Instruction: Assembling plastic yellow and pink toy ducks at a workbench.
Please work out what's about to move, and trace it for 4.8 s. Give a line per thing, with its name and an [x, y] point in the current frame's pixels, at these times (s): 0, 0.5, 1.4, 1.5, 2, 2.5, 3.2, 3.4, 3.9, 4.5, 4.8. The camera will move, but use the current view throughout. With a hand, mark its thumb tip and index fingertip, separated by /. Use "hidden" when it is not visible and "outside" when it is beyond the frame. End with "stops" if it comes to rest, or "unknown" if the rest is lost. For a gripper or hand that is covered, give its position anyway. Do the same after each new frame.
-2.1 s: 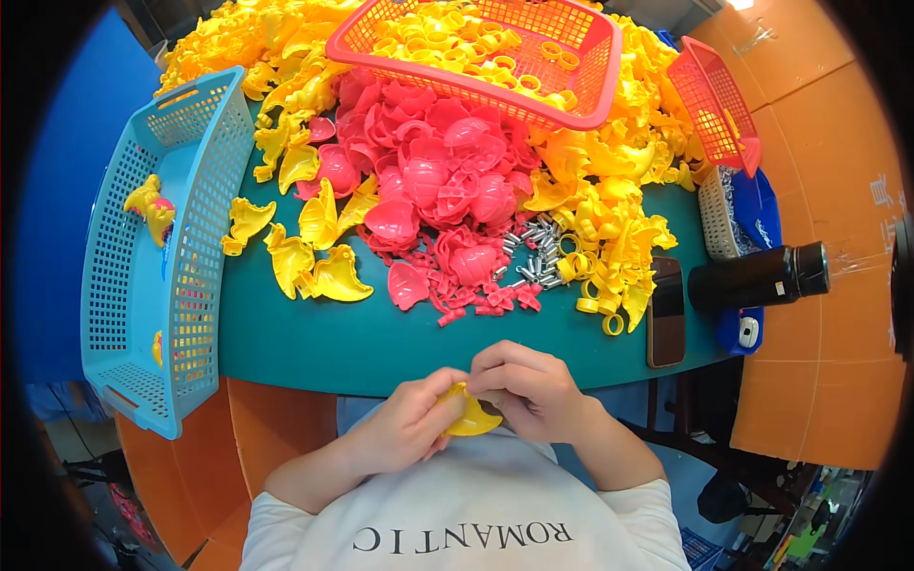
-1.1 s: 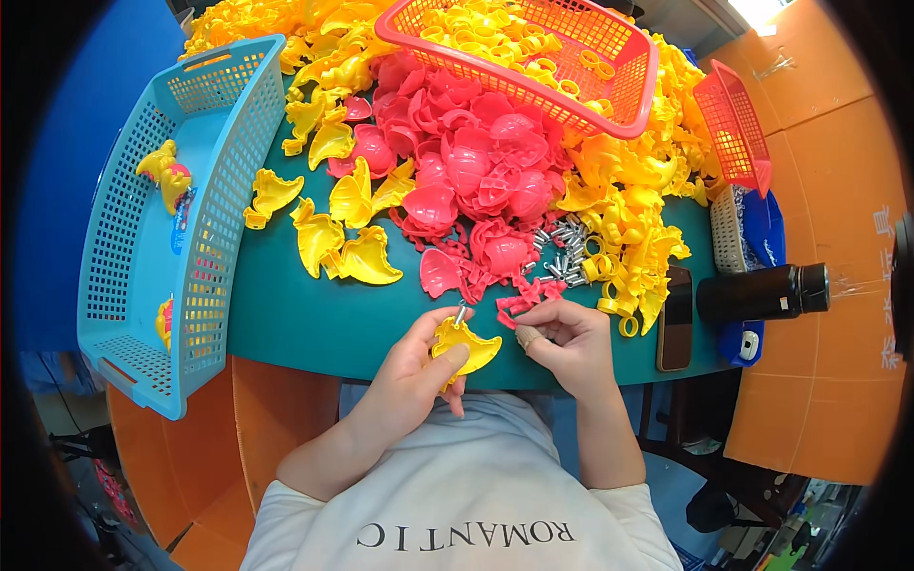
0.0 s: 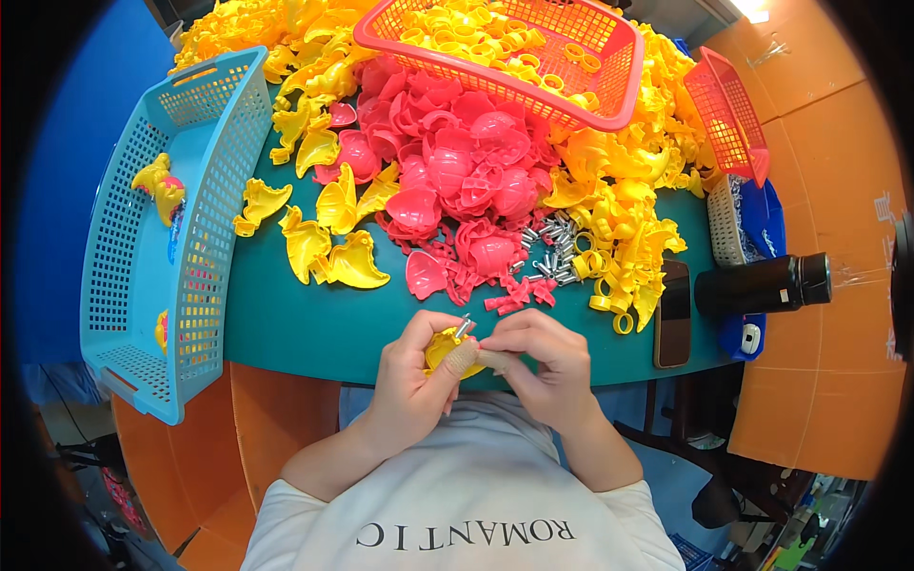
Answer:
yellow toy body half: [453, 354] [386, 340] [476, 316] [482, 317] [508, 321] [524, 319] [505, 347] [500, 343] [494, 347] [499, 344] [532, 344]
silver metal pin: [463, 328] [360, 305] [473, 299] [478, 300] [493, 305] [516, 305] [480, 312] [470, 314] [468, 308] [474, 305] [511, 309]
small pink ridged strip: [474, 341] [390, 319] hidden hidden hidden hidden hidden hidden hidden hidden hidden
pink belly shell: [426, 273] [426, 268] [491, 338] [486, 334] [493, 344] [515, 343] [480, 351] [476, 352] [467, 349] [476, 345] [513, 350]
yellow toy matching half: hidden hidden hidden hidden hidden hidden [648, 263] [651, 260] [547, 332] [558, 344] [587, 356]
left hand: [470, 348]/[465, 334] [357, 322]/[374, 309] [441, 316]/[471, 290] [447, 318]/[478, 291] [464, 314]/[496, 298] [484, 311]/[516, 298] [471, 340]/[497, 317] [468, 343]/[492, 318] [450, 331]/[475, 318] [465, 330]/[490, 315] [511, 340]/[522, 314]
right hand: [488, 358]/[486, 343] [425, 295]/[430, 276] [499, 361]/[499, 340] [498, 363]/[499, 342] [496, 376]/[498, 355] [515, 373]/[514, 352] [622, 276]/[648, 258] [641, 299]/[655, 273] [560, 380]/[561, 337] [560, 388]/[569, 317] [568, 422]/[590, 311]

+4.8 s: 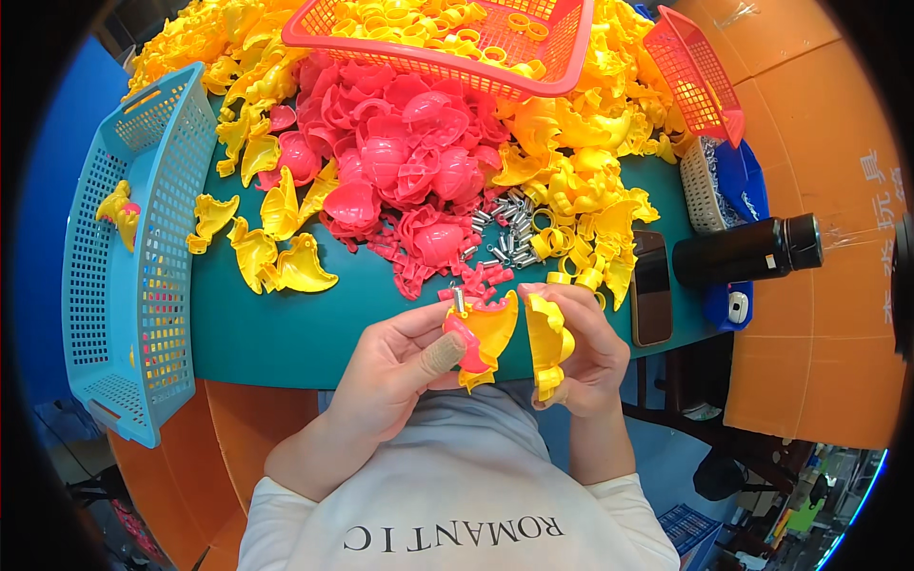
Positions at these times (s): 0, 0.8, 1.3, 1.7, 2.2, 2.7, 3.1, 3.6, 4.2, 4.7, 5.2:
yellow toy body half: [487, 335] [477, 344] [496, 378] [489, 365] [474, 362] [451, 370] [442, 365] [576, 343] [597, 314] [566, 309] [583, 321]
silver metal pin: [460, 300] [486, 302] [512, 346] [522, 330] [520, 343] [444, 373] [432, 369] [532, 343] [633, 309] [627, 314] [621, 319]
pink belly shell: [464, 344] [489, 351] [509, 393] [494, 377] [472, 364] [512, 354] [542, 347] [577, 337] [597, 304] [556, 302] [585, 312]
yellow toy matching half: [547, 344] [514, 350] [534, 377] [521, 365] [500, 369] [470, 378] [523, 369] [587, 356] [610, 322] [575, 320] [586, 334]
yellow plastic ring: [597, 300] [597, 300] [597, 300] [597, 300] [597, 300] [597, 300] [597, 300] [597, 300] [543, 308] [548, 314] [553, 320]
left hand: [459, 334]/[475, 303] [476, 348]/[486, 302] [479, 402]/[492, 334] [491, 406]/[489, 317] [458, 399]/[448, 351] [433, 383]/[446, 337] [436, 384]/[439, 341] [509, 395]/[511, 336] [529, 340]/[548, 324] [501, 353]/[503, 345] [520, 362]/[518, 329]
right hand: [533, 417]/[546, 295] [499, 406]/[516, 321] [542, 436]/[528, 337] [502, 422]/[524, 317] [478, 400]/[478, 320] [458, 377]/[449, 336] [446, 371]/[447, 339] [583, 357]/[577, 315] [596, 311]/[601, 280] [537, 330]/[560, 288] [574, 321]/[567, 298]

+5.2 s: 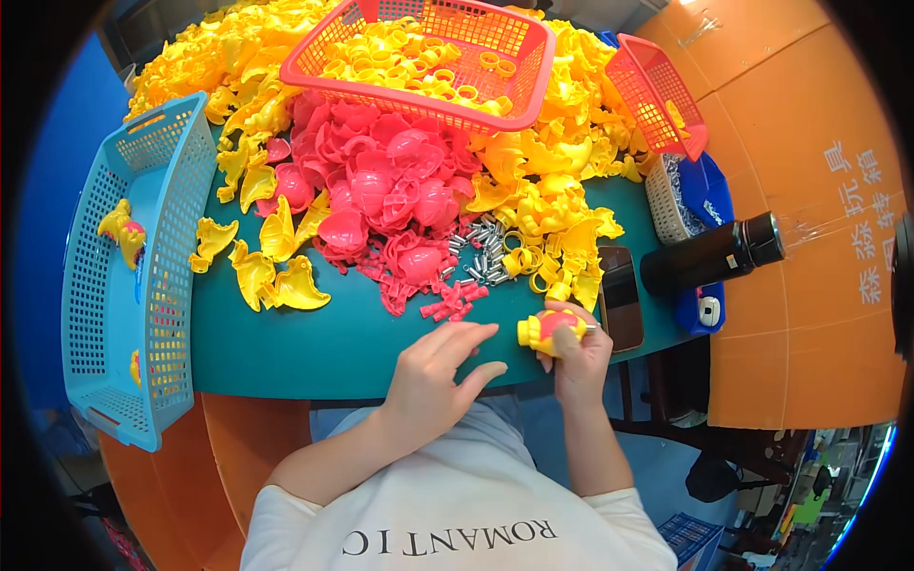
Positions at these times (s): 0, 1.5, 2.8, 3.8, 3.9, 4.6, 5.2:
yellow toy body half: [299, 285] [374, 385] [420, 368] [416, 367] [416, 368] [436, 379] [437, 394]
small pink ridged strip: hidden [455, 318] [435, 350] [435, 355] [435, 356] [453, 372] [451, 386]
silver metal pin: hidden hidden hidden [495, 260] [494, 260] [436, 354] [432, 364]
left hand: [497, 370]/[493, 340] [365, 372]/[379, 353] [429, 359]/[429, 337] [405, 353]/[423, 330] [408, 353]/[426, 332] [428, 364]/[445, 356] [420, 378]/[435, 369]
right hand: [545, 331]/[539, 312] [455, 338]/[454, 320] [453, 365]/[441, 349] [487, 265]/[483, 260] [485, 269]/[482, 264] [443, 347]/[434, 335] [464, 333]/[465, 317]

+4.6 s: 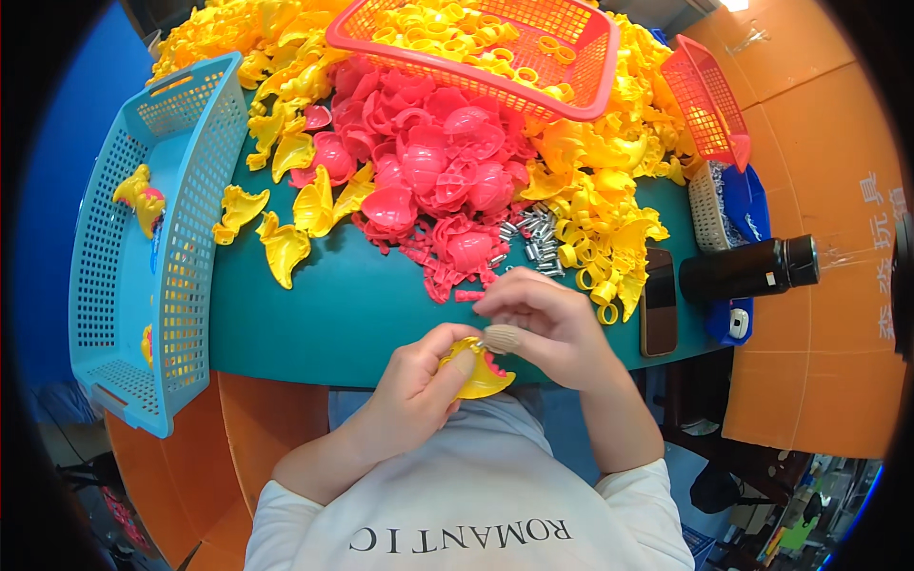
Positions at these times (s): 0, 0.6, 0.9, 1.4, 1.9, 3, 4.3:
yellow toy body half: [480, 373] [476, 388] [466, 359] [434, 341] [377, 332] [468, 364] [503, 319]
small pink ridged strip: [496, 365] [490, 379] [482, 335] [446, 314] [381, 300] [487, 343] hidden
silver metal pin: [481, 345] [473, 354] [454, 317] [416, 304] [349, 299] [460, 317] [488, 307]
yellow toy matching half: hidden hidden [615, 214] [547, 337] hidden hidden [551, 317]
pink belly shell: [468, 248] [468, 248] [468, 248] [468, 248] [470, 249] [490, 319] [483, 339]
left hand: [471, 356]/[487, 348] [459, 369]/[475, 360] [442, 347]/[464, 316] [389, 322]/[422, 297] [327, 321]/[360, 290] [434, 331]/[474, 323] [462, 320]/[487, 302]
right hand: [489, 339]/[481, 326] [509, 325]/[511, 308] [606, 222]/[622, 199] [553, 327]/[549, 302] [463, 269]/[480, 229] [515, 313]/[506, 287] [478, 360]/[491, 331]

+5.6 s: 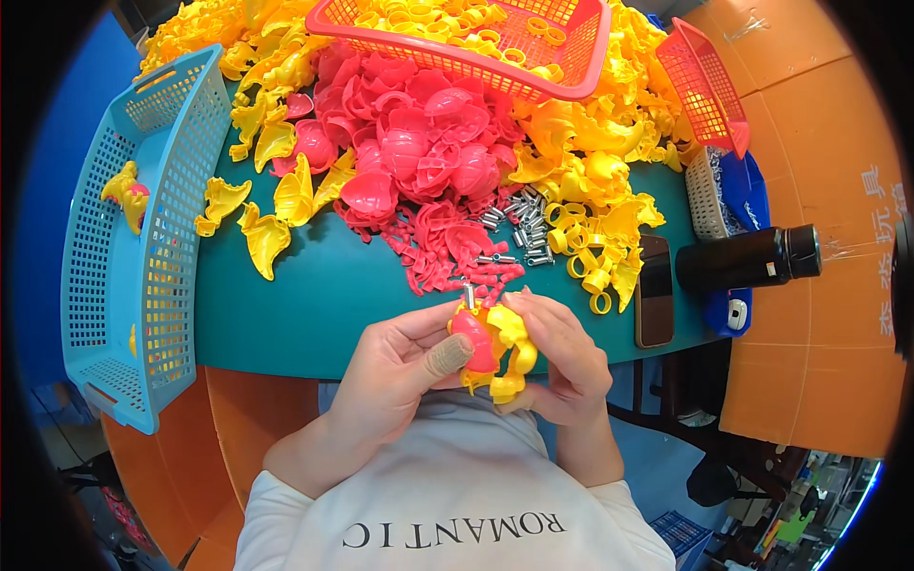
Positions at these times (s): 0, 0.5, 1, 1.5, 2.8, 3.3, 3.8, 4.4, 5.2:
yellow toy body half: [476, 364] [480, 364] [492, 375] [492, 356] [673, 318] [638, 331] [538, 382] [76, 319] [128, 291]
silver metal pin: [470, 297] [492, 326] [513, 342] [551, 337] [714, 324] [682, 330] [594, 387] [74, 267] hidden
yellow toy matching half: [513, 351] [517, 363] [528, 373] [512, 379] [675, 332] [644, 348] [539, 407] [88, 321] hidden
pink belly shell: [473, 341] [495, 375] [506, 388] [500, 361] [682, 311] [648, 326] [542, 385] [69, 316] [131, 301]
yellow plastic ring: [601, 303] [601, 303] [601, 303] [601, 303] [601, 303] [584, 331] [487, 378] [74, 359] [126, 278]
yellow toy body half: [264, 238] [264, 238] [264, 238] [264, 238] [264, 238] [264, 238] [264, 238] [264, 238] [348, 320]
left hand: [466, 339]/[480, 305] [467, 379]/[481, 317] [486, 398]/[494, 325] [476, 406]/[458, 326] [537, 380]/[557, 351] [568, 349]/[572, 330] [481, 412]/[485, 364] [88, 363]/[77, 359] [326, 339]/[335, 287]
right hand: [495, 419]/[518, 315] [528, 414]/[509, 317] [518, 423]/[524, 336] [503, 417]/[505, 302] [684, 326]/[674, 305] [670, 348]/[644, 300] [531, 431]/[548, 337] [428, 376]/[440, 264] [381, 371]/[363, 350]

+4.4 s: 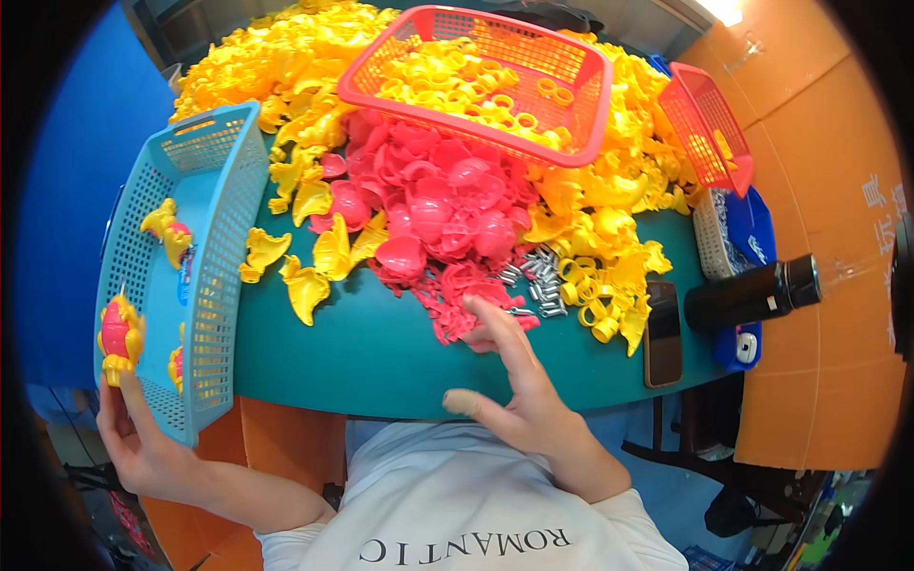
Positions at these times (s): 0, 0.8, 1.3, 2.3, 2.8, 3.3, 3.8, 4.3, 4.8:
yellow toy body half: [120, 335] [175, 318] stops
pink belly shell: [113, 331] [178, 328] stops
yellow plastic ring: [117, 371] [172, 306] stops
yellow toy body half: [304, 287] [384, 361] [425, 398] [499, 419] [498, 430] [496, 434] [455, 439] [451, 394] [475, 391]
silver metal pin: hidden hidden [529, 311] hidden hidden hidden [453, 415] [434, 360] [463, 356]
small pink ridged strip: hidden hidden hidden hidden hidden hidden hidden [516, 350] [493, 376]
left hand: [130, 377]/[117, 371] [363, 378]/[373, 333] [419, 396]/[437, 369] [498, 399]/[514, 394] [497, 411]/[512, 413] [494, 417]/[510, 418] [445, 430]/[459, 423] [430, 377]/[449, 368] [461, 379]/[478, 361]
right hand: [455, 414]/[467, 317] [411, 409]/[396, 389] [543, 327]/[548, 314] [523, 392]/[514, 386] [529, 403]/[512, 403] [527, 415]/[509, 412] [484, 388]/[487, 376] [518, 341]/[523, 332] [497, 385]/[500, 371]

